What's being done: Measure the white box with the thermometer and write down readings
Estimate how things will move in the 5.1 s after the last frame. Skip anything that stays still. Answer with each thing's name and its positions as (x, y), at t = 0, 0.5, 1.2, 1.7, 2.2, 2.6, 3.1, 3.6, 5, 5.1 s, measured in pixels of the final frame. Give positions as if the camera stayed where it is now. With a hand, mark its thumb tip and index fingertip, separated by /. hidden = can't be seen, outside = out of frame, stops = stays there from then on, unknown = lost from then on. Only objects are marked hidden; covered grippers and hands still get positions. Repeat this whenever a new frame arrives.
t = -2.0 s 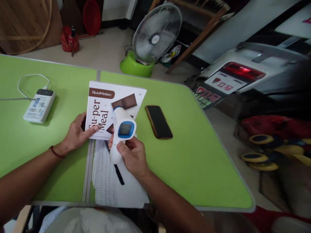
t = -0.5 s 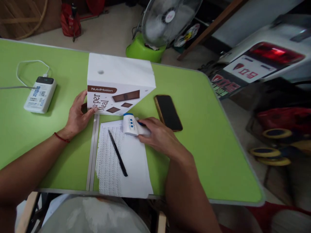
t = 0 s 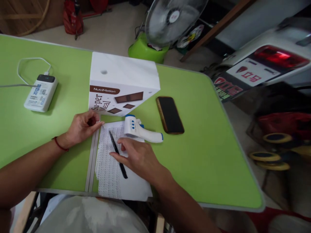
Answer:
black pen: (118, 154) (123, 148) (140, 144) (136, 143) (135, 144) stops
left hand: (106, 122)/(97, 124) (104, 132)/(105, 124) stops
right hand: (111, 151)/(115, 146) (121, 145)/(117, 132) (121, 136)/(118, 133) (117, 135)/(116, 136) (117, 136)/(116, 137) (118, 135)/(116, 137) (118, 136)/(117, 138) (119, 136)/(118, 138) stops

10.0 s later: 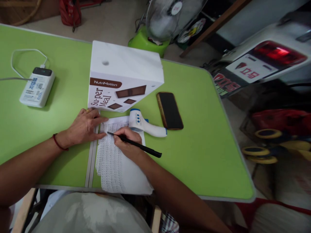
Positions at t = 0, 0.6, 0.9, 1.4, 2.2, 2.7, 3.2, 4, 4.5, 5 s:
white NutriMotion Super Meal box: (123, 79) (123, 79) (123, 79) (123, 79) (123, 79) (119, 85) (120, 92) (123, 96) stops
white and blue infrared thermometer: (143, 124) (143, 124) (143, 124) (143, 124) (143, 124) (137, 122) (172, 127) (139, 121) stops
black pen: (134, 144) (135, 144) (136, 144) (137, 144) (121, 154) (120, 157) stops
left hand: (104, 133)/(106, 120) (103, 133)/(106, 121) (103, 133)/(106, 120) (103, 133)/(106, 120) (97, 112)/(88, 105) (103, 108)/(91, 85) (104, 112)/(97, 101) (106, 116)/(100, 104) stops
right hand: (116, 136)/(115, 139) (117, 136)/(117, 140) (117, 136)/(117, 139) (118, 136)/(119, 139) (115, 139)/(107, 140) (144, 130)/(138, 118) (160, 141)/(143, 118) (127, 131)/(124, 129) (127, 131)/(124, 131) (128, 131)/(125, 132)

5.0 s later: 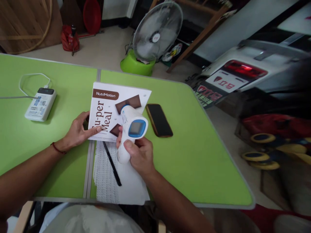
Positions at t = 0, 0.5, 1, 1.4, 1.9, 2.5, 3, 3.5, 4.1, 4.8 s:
white NutriMotion Super Meal box: (118, 110) (113, 105) (114, 101) (117, 97) stops
white and blue infrared thermometer: (130, 131) (128, 129) (137, 131) (139, 135) stops
black pen: (112, 163) (112, 163) (112, 163) (112, 163) (120, 147) (132, 148) stops
left hand: (102, 128)/(97, 116) (99, 124)/(91, 110) (98, 121)/(91, 105) (100, 127)/(87, 105) (105, 143)/(88, 109) (105, 144)/(88, 109) (105, 144)/(88, 109) stops
right hand: (120, 140)/(119, 141) (123, 143)/(123, 130) (138, 140)/(137, 132) (110, 157)/(116, 154) (118, 147)/(116, 140) (128, 142)/(119, 137) (117, 142)/(118, 142) stops

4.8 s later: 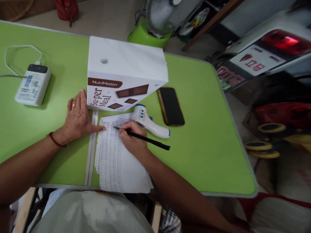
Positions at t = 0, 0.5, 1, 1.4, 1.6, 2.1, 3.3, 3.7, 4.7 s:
black pen: (141, 137) (143, 137) (140, 138) (140, 138) (141, 138) (143, 138) (140, 140) (142, 140) (124, 147)
right hand: (121, 130)/(122, 132) (122, 130)/(122, 132) (119, 131)/(120, 133) (119, 131)/(120, 133) (120, 131)/(121, 133) (122, 131)/(123, 133) (120, 133)/(121, 135) (120, 133)/(122, 135) (117, 133)/(109, 134)

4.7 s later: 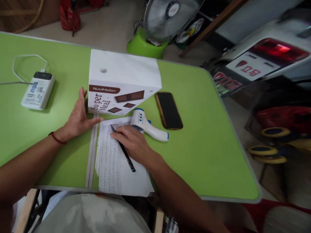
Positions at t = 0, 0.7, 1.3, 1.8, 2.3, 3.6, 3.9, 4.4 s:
white NutriMotion Super Meal box: (122, 84) (114, 89) (114, 96) (115, 97) (116, 96) (116, 96) (119, 90) (118, 85)
white and blue infrared thermometer: (145, 126) (142, 121) (140, 125) (132, 121) (129, 117) (128, 119) (130, 116) (142, 121)
black pen: (123, 149) (126, 157) stops
left hand: (105, 117)/(90, 86) (97, 106)/(91, 96) (98, 109)/(96, 102) (97, 111)/(96, 104) (98, 112)/(99, 103) (99, 113)/(97, 103) (97, 111)/(93, 97) (97, 107)/(91, 92)
right hand: (117, 136)/(109, 137) (146, 129)/(145, 119) (127, 136)/(124, 135) (119, 132)/(119, 131) (118, 128)/(114, 122) (117, 130)/(116, 124) (118, 133)/(120, 125) (141, 130)/(141, 121)

